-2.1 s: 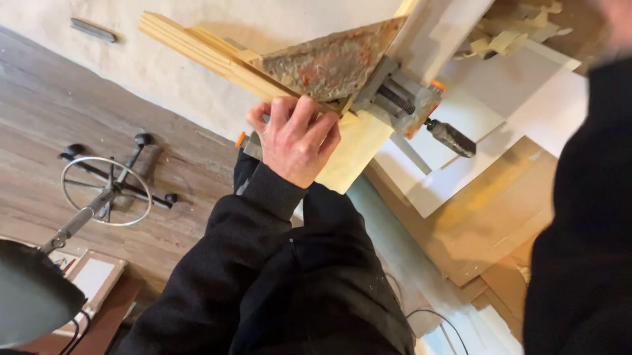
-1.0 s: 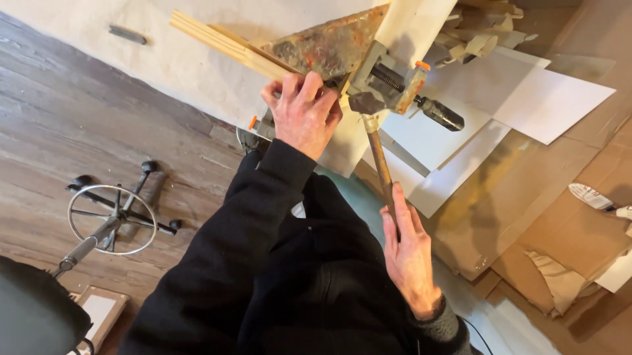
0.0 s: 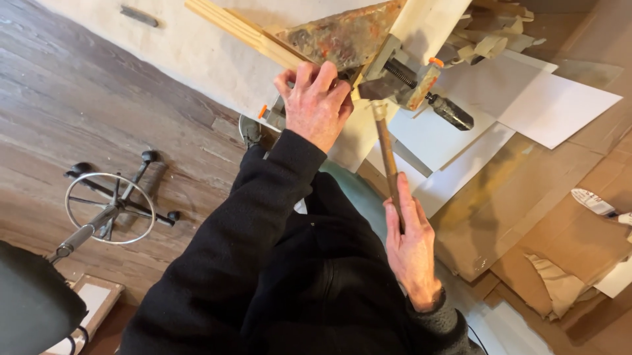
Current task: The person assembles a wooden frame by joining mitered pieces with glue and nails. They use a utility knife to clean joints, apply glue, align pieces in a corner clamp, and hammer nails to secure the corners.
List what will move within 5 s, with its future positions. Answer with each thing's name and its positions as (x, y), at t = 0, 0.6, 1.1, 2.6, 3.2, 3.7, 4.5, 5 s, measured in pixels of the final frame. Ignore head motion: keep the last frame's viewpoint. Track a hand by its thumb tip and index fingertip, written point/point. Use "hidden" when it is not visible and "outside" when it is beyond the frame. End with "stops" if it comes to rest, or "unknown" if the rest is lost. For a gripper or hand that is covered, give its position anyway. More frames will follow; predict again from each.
hammer with wooden handle: (386, 146) (391, 144) (406, 157) (385, 146) (407, 142) (458, 106) hidden hidden
black clamp screw handle: (451, 112) (451, 112) (451, 112) (451, 112) (451, 112) (451, 112) (451, 112) (436, 117)
left hand: (347, 100)/(341, 94) (346, 96)/(340, 94) (343, 97)/(340, 73) (309, 88)/(339, 33) (308, 84)/(340, 22) (324, 107)/(338, 25) (275, 167)/(258, 170) (271, 163)/(258, 175)
right hand: (388, 206)/(403, 172) (388, 206)/(403, 174) (401, 210)/(411, 193) (386, 190)/(388, 187) (380, 190)/(381, 184) (453, 160)/(452, 154) (475, 33)/(465, 41) (417, 117)/(422, 133)

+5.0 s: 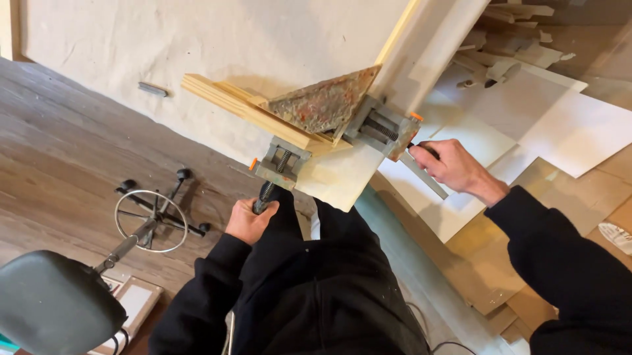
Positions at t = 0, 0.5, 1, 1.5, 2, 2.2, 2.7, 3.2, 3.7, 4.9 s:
rusty triangular plate: (326, 102) (326, 102) (326, 102) (326, 102) (326, 102) (326, 102) (324, 80) (288, 11) stops
L-shaped wooden frame half: (334, 142) (334, 142) (334, 142) (334, 142) (334, 142) (334, 142) (334, 142) (325, 118) (264, 59) hidden
black clamp screw handle: (429, 155) (438, 154) (452, 153) (450, 152) (440, 145) (436, 137) (427, 124) stops
black clamp screw handle: (263, 199) (261, 208) (265, 222) (264, 218) (259, 214) (257, 212) (251, 207) stops
left hand: (275, 203)/(264, 215) (281, 214)/(272, 212) (251, 210)/(272, 227) (269, 220)/(261, 212) (307, 160)/(257, 114) (303, 129)/(275, 75) (310, 111)/(290, 45) (282, 87)/(267, 54) (260, 102)/(239, 42) unknown
right hand: (413, 151)/(422, 166) (442, 139)/(433, 161) (447, 155)/(459, 147) (464, 143)/(446, 155) (474, 136)/(465, 131) (474, 136)/(466, 130) (457, 122)/(457, 116) (367, 41)/(360, 42) (383, 79)/(361, 50) unknown

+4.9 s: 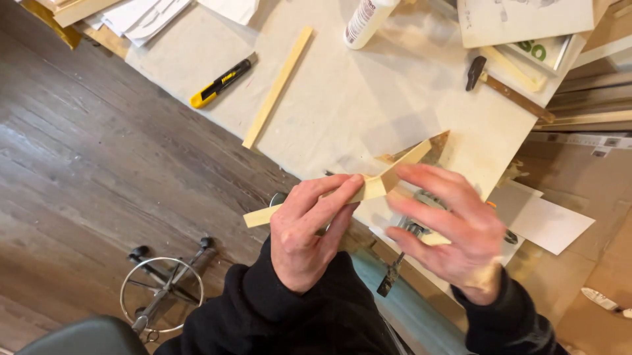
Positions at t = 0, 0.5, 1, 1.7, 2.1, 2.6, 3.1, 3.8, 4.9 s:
L-shaped wooden frame half: (373, 185) (284, 172) (276, 123) (298, 70) (303, 76) stops
yellow and black utility knife: (222, 82) (222, 82) (222, 82) (244, 51) (274, 126) (407, 289) (417, 274) (409, 271) (419, 272)
left hand: (354, 208)/(358, 177) (282, 191)/(273, 167) (261, 181)/(255, 170) (229, 67)/(225, 38) (277, 125)/(276, 101) (407, 247)/(436, 231) (412, 230)/(431, 225) (416, 227)/(431, 223) (417, 225)/(432, 221)
right hand: (382, 229)/(399, 197) (366, 201)/(362, 210) (281, 138)/(288, 125) (279, 98)/(296, 87) (299, 134)/(310, 109) (424, 264)/(439, 253) (437, 250)/(448, 249) (431, 254)/(439, 245) (428, 248)/(436, 247)

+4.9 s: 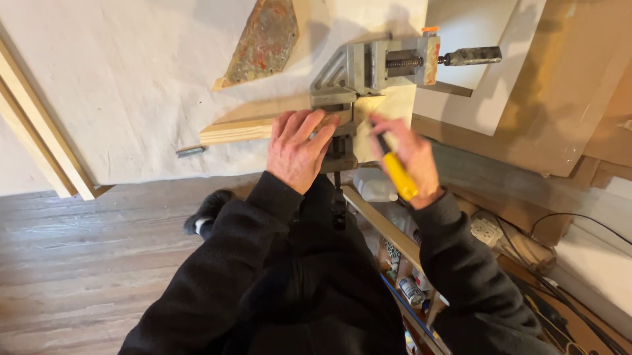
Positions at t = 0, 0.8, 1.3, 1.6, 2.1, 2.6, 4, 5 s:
L-shaped wooden frame half: (32, 138) (32, 138) (32, 138) (32, 138) (32, 138) (63, 155) outside outside
yellow and black utility knife: (391, 161) (393, 175) (399, 198) (192, 339) outside outside stops
white glue bottle with brown nozzle: outside outside outside outside outside outside (17, 262) hidden
left hand: (328, 136)/(336, 115) (321, 140)/(331, 116) (335, 200)/(323, 166) (237, 261)/(249, 259) (97, 318)/(114, 319) (73, 208)/(27, 203) outside outside
right hand: (370, 137)/(376, 130) (370, 141)/(382, 131) (384, 178)/(389, 166) (290, 226)/(296, 210) outside outside (43, 209)/(32, 124) unknown

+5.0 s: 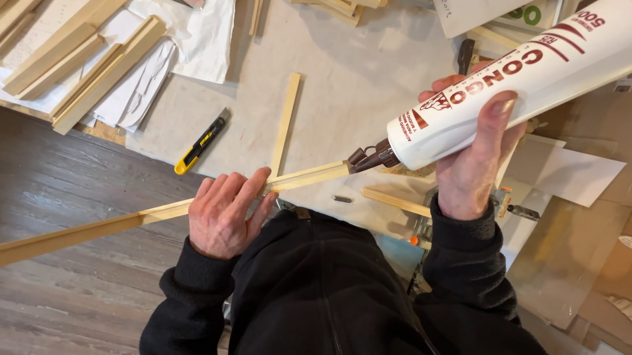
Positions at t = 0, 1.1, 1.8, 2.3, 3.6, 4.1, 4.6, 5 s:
L-shaped wooden frame half: (166, 211) (166, 208) (266, 187) (242, 194) (257, 184) (197, 190) (193, 145) (195, 139)
white glue bottle with brown nozzle: (504, 87) (497, 91) (351, 126) (296, 129) (308, 120) (402, 109) (444, 127) (455, 132)
left hand: (273, 193)/(264, 169) (274, 189)/(265, 164) (347, 175)/(338, 162) (338, 170)/(341, 155) (341, 171)/(342, 151) (248, 158)/(249, 131) (216, 118)/(207, 87) (217, 114)/(205, 83)
right hand: (504, 102)/(480, 77) (501, 98)/(481, 76) (429, 129)/(390, 66) (350, 143)/(326, 82) (354, 134)/(339, 73) (497, 102)/(448, 42) (521, 137)/(476, 106) (525, 142)/(479, 113)

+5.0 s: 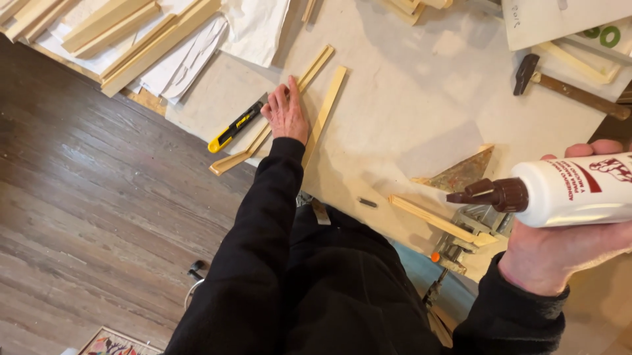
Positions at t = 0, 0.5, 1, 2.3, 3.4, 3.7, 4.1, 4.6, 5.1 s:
L-shaped wooden frame half: (325, 113) (319, 114) (173, 223) (206, 216) (280, 192) (275, 193) (274, 189) (300, 193) (235, 247)
L-shaped wooden frame half: (269, 128) (276, 112) stops
white glue bottle with brown nozzle: (578, 189) (568, 178) (517, 164) (538, 152) (388, 173) (369, 174) (370, 174) (450, 133) (460, 59)
left hand: (293, 107)/(290, 76) (316, 132)/(314, 113) (252, 215)/(253, 199) (321, 209)/(304, 181) (383, 187)/(391, 170) (380, 186)/(386, 171) (380, 186)/(386, 171) (395, 199)/(385, 185) (338, 217)/(323, 199)
right hand: outside/(602, 169) outside/(592, 160) (578, 172)/(534, 143) (557, 177)/(534, 132) (439, 204)/(394, 136) (418, 213)/(380, 135) (420, 216)/(385, 135) (490, 169)/(474, 99) (447, 84)/(449, 46)

